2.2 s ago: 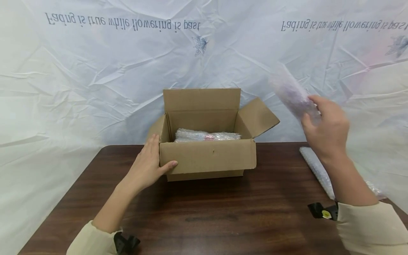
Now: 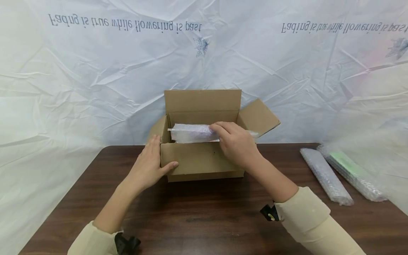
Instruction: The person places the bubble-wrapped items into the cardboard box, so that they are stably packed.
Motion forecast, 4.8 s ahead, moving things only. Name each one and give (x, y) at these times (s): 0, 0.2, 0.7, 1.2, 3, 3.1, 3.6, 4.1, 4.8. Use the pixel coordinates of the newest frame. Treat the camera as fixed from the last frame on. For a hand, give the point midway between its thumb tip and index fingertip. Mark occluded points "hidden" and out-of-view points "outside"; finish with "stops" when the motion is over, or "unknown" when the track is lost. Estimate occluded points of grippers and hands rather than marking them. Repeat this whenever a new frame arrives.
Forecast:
blue-white item in bubble wrap: (326, 176) (326, 176) (326, 176) (326, 176) (322, 172) (321, 171) (317, 160) (311, 142) (302, 121)
right hand: (217, 131) (216, 131) (213, 130) (256, 118) (327, 168) (326, 167) (321, 156) (317, 140) (310, 126)

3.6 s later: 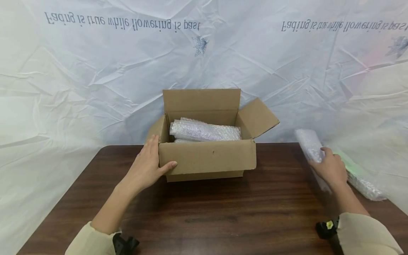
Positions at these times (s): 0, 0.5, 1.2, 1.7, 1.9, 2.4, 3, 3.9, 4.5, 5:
blue-white item in bubble wrap: (317, 159) (312, 142) (303, 121) (291, 108) (279, 104) (231, 110) (210, 128) (207, 131) (204, 132) (206, 136)
right hand: (321, 155) (317, 140) (310, 125) (300, 118) (290, 116) (248, 120) (220, 131) (216, 132) (215, 132) (231, 129)

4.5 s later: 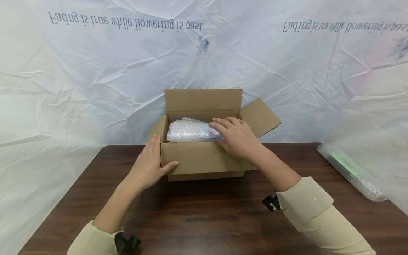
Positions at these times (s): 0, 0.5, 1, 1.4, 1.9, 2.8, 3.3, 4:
green item in bubble wrap: (352, 171) (352, 171) (352, 171) (352, 171) (351, 171) (336, 151) (325, 140) (314, 121)
right hand: (216, 132) (233, 128) (309, 125) (357, 154) (362, 171) (340, 152) (332, 143) (326, 130)

